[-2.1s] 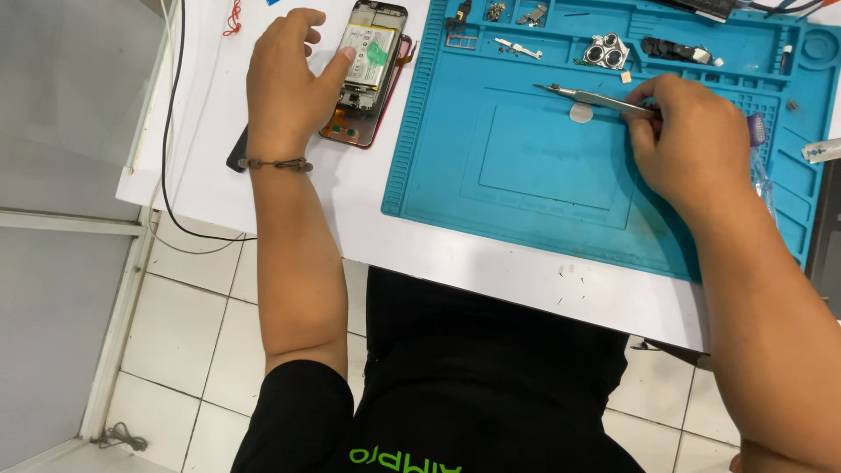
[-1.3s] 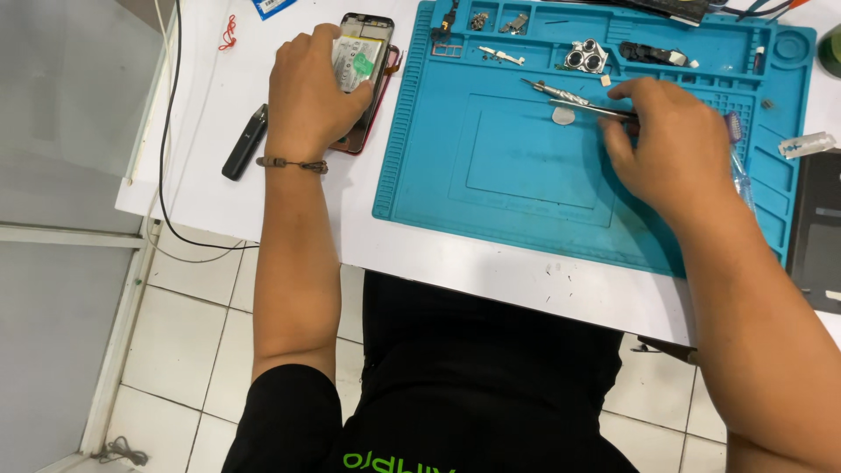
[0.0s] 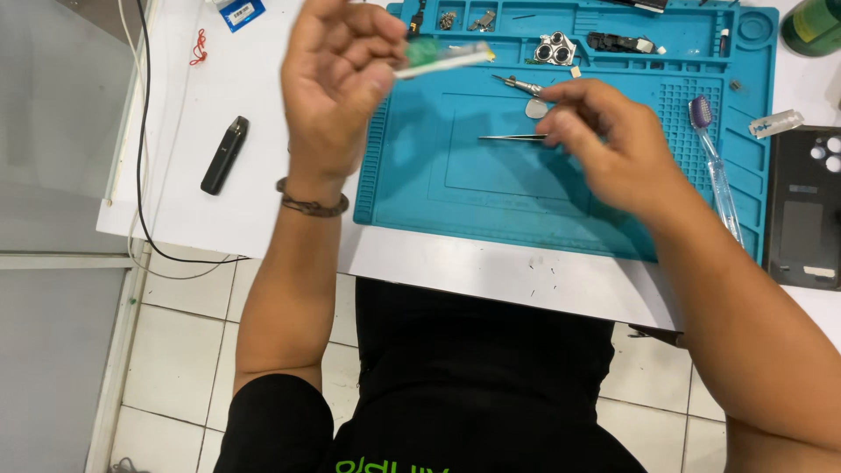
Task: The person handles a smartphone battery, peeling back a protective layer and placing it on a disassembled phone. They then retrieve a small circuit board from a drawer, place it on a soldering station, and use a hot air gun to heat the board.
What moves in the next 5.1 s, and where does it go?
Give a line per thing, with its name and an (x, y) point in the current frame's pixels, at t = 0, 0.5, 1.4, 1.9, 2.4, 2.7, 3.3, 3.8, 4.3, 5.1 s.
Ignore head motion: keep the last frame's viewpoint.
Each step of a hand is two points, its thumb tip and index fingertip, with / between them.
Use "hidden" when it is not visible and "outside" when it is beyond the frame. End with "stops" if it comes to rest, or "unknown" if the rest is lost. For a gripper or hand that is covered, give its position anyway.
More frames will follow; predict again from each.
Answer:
silver phone battery with green tab: (442, 59) (587, 87) (544, 153) (542, 155) (542, 157) (541, 155) (545, 157) (548, 162) (544, 164) (551, 163)
left hand: (387, 67)/outside (556, 71)/(561, 20) (532, 126)/(547, 107) (538, 126)/(553, 106) (538, 127)/(547, 108) (537, 125)/(548, 108) (542, 127)/(551, 118) (534, 119)/(536, 128) (527, 120)/(527, 132) (531, 125)/(529, 132)
right hand: (561, 119)/(540, 100) (592, 104)/(605, 83) (561, 145)/(574, 131) (560, 144)/(572, 112) (556, 145)/(567, 115) (557, 142)/(568, 114) (570, 124)/(573, 119) (565, 128)/(569, 120) (561, 130)/(568, 122) (578, 127)/(576, 129)

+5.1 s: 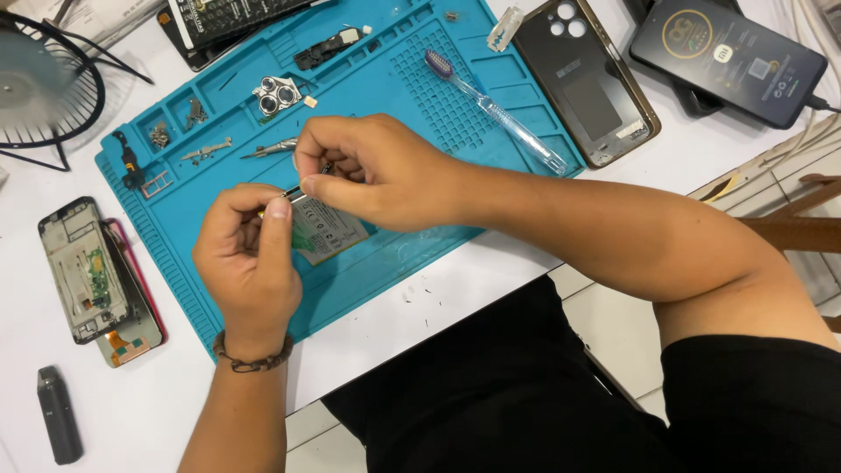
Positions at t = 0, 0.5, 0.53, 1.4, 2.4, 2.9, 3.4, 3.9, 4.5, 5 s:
silver phone battery with green tab: (323, 226) (327, 228) (328, 228) (325, 230) (326, 227) (326, 229) (329, 231) (314, 216) (319, 176) (293, 176)
left hand: (279, 202)/(285, 207) (280, 198)/(282, 196) (280, 198)/(283, 196) (278, 196)/(281, 195) (270, 197)/(277, 195) (268, 199)/(278, 201) (273, 199)/(279, 201) (292, 199)/(290, 194) (303, 205)/(300, 206) (211, 210)/(248, 150)
right hand: (311, 184)/(309, 188) (317, 179)/(318, 191) (317, 180)/(319, 192) (312, 182)/(310, 191) (314, 182)/(305, 179) (313, 182)/(302, 181) (315, 185)/(305, 187) (313, 160)/(302, 153) (308, 168)/(286, 99) (303, 166)/(302, 162)

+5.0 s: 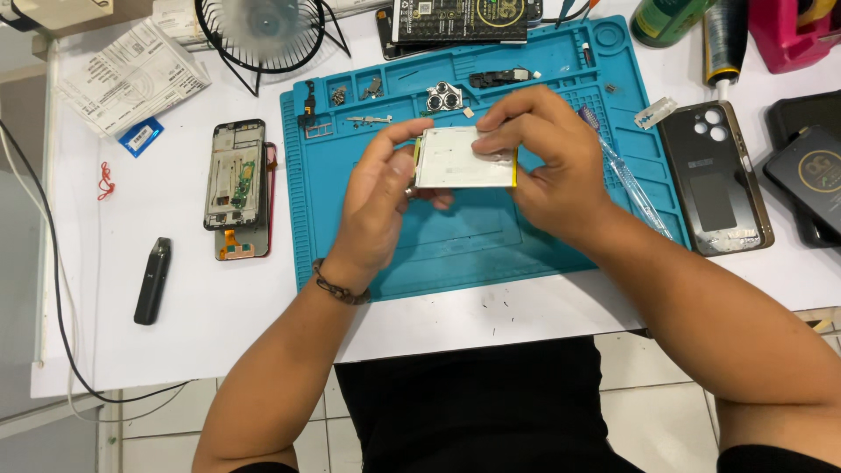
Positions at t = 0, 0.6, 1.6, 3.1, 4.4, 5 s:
silver phone battery with green tab: (465, 158) (440, 173) (446, 177) (228, 140) (237, 149) (226, 155)
metal tweezers: hidden hidden (488, 162) (428, 188) (441, 184) (438, 186)
left hand: (406, 156)/(432, 127) (418, 157)/(384, 91) (396, 184)/(418, 140) (243, 143)/(200, 119) (268, 152)/(202, 123) (236, 146)/(187, 117)
right hand: (474, 153)/(480, 149) (449, 199)/(437, 172) (455, 165)/(461, 159) (445, 212)/(436, 201) (455, 186)/(450, 179) (457, 191)/(450, 179)

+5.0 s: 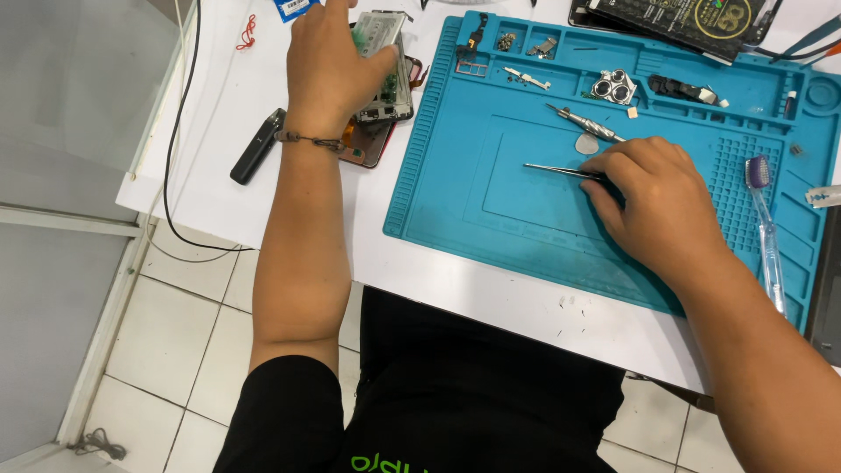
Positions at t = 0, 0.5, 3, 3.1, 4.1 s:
white spring-clamp circuit board holder: hidden hidden outside outside (576, 245)
left hand: (390, 50)/(358, 1) (404, 62)/(356, 29) (397, 16)/outside (394, 18)/outside (317, 274)/(309, 274)

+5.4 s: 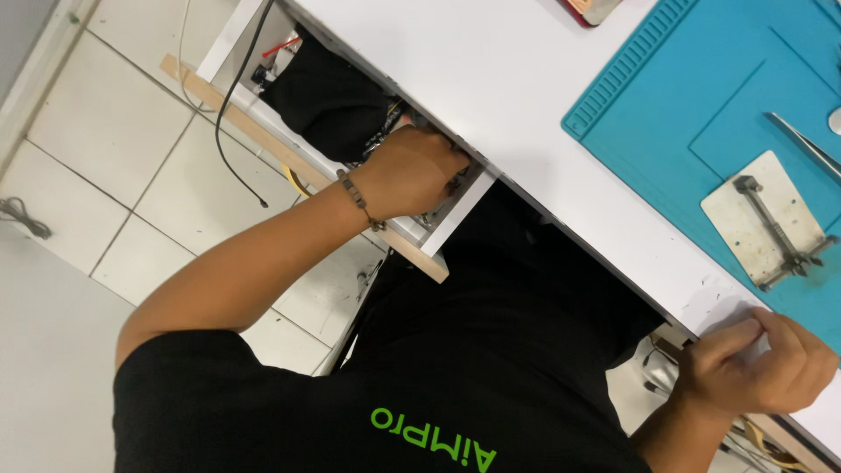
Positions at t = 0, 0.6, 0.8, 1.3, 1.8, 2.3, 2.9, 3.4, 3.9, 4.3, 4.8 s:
white drawer with wooden front: (335, 145) (335, 145) (335, 145) (335, 145) (335, 145) (335, 145) (335, 145) (415, 142) (639, 167) stops
small green circuit board: hidden hidden hidden hidden hidden hidden (455, 174) (479, 199) outside outside outside
left hand: (437, 179)/(438, 182) (414, 180)/(426, 185) (406, 155)/(409, 171) (407, 168)/(414, 172) (418, 166)/(432, 175) (418, 177)/(425, 183) (451, 180)/(445, 184) (493, 204)/(483, 192) outside outside (838, 266)/outside
right hand: (775, 331)/(761, 314) (761, 321)/(747, 309) (763, 320)/(751, 309) (764, 320)/(746, 308) (764, 319)/(746, 310) (762, 318)/(744, 308) (788, 333)/(772, 323) (800, 321)/(789, 323) outside outside outside

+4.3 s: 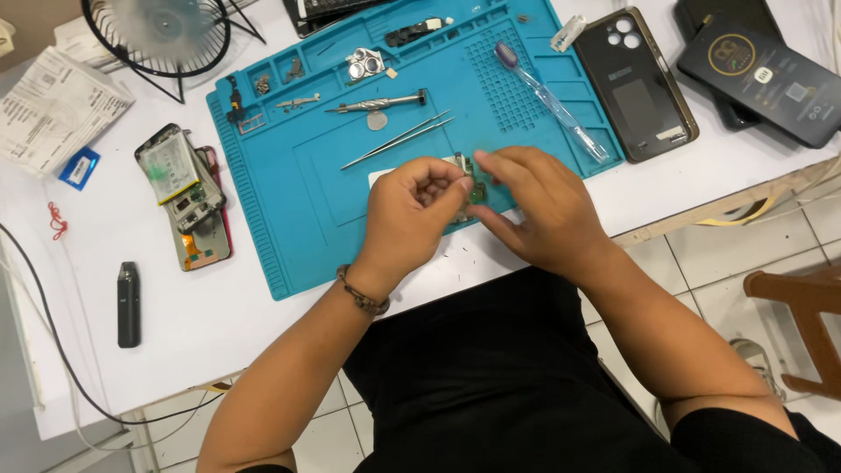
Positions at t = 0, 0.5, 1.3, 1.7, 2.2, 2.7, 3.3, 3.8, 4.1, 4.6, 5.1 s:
small green circuit board: (476, 192) (474, 181) (456, 190) (459, 193) (456, 190) (458, 189) (455, 187) (454, 190) (452, 189) (454, 184) (445, 173)
left hand: (468, 181)/(467, 179) (443, 192)/(449, 170) (442, 209)/(445, 168) (447, 208)/(447, 165) (452, 204)/(447, 170) (452, 206)/(448, 170) (449, 203)/(442, 193) (458, 215)/(450, 176) (459, 210)/(453, 174) (448, 195)/(453, 150) (452, 192)/(446, 146)
right hand: (471, 196)/(479, 155) (474, 193)/(479, 176) (455, 197)/(458, 181) (460, 201)/(460, 186) (460, 203)/(458, 183) (458, 202)/(464, 184) (464, 175)/(465, 181) (467, 170)/(469, 187) (459, 177)/(463, 184) (463, 189)/(463, 179) (461, 174)/(459, 159)

